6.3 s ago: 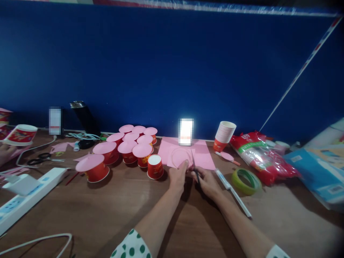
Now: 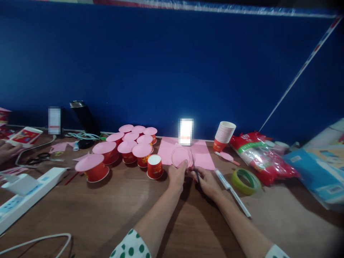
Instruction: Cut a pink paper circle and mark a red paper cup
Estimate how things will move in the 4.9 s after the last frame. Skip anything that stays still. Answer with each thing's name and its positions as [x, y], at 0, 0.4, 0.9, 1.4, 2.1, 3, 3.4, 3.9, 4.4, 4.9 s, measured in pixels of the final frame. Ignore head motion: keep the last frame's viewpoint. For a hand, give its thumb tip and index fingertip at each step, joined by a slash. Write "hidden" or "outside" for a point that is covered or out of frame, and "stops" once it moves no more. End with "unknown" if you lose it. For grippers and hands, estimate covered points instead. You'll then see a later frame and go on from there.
black-handled scissors: [195, 168] [195, 169] [195, 169] [195, 169] [195, 168] [194, 169] [194, 169] [194, 169] [194, 169] [202, 164]
right hand: [191, 172]/[188, 170] [192, 173]/[189, 170] [192, 172]/[188, 171] [192, 173]/[188, 171] [192, 173]/[188, 171] [192, 174]/[189, 171] [192, 174]/[189, 172] [192, 174]/[189, 172] [192, 174]/[189, 172] [200, 164]/[196, 164]

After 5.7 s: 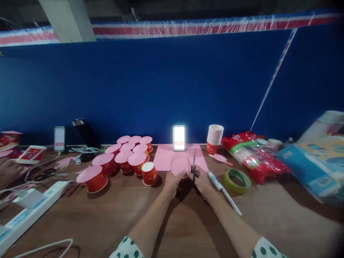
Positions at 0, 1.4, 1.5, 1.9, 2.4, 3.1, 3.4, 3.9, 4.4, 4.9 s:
left hand: [186, 170]/[184, 170] [185, 173]/[185, 171] [185, 173]/[185, 172] [184, 171]/[184, 169] [182, 169]/[182, 168] [183, 169]/[183, 168] [182, 169]/[183, 169] [182, 169]/[182, 169] [181, 168]/[181, 167] [179, 166]/[179, 168]

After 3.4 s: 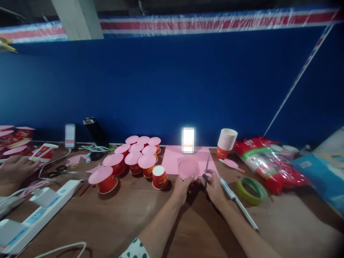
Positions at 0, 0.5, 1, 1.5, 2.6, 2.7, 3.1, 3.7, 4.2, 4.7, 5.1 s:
black-handled scissors: [206, 173] [203, 175] [203, 176] [201, 177] stops
right hand: [201, 178]/[204, 172] [200, 179]/[204, 176] [199, 180]/[199, 173] [198, 183]/[195, 177] [198, 182]/[195, 179] stops

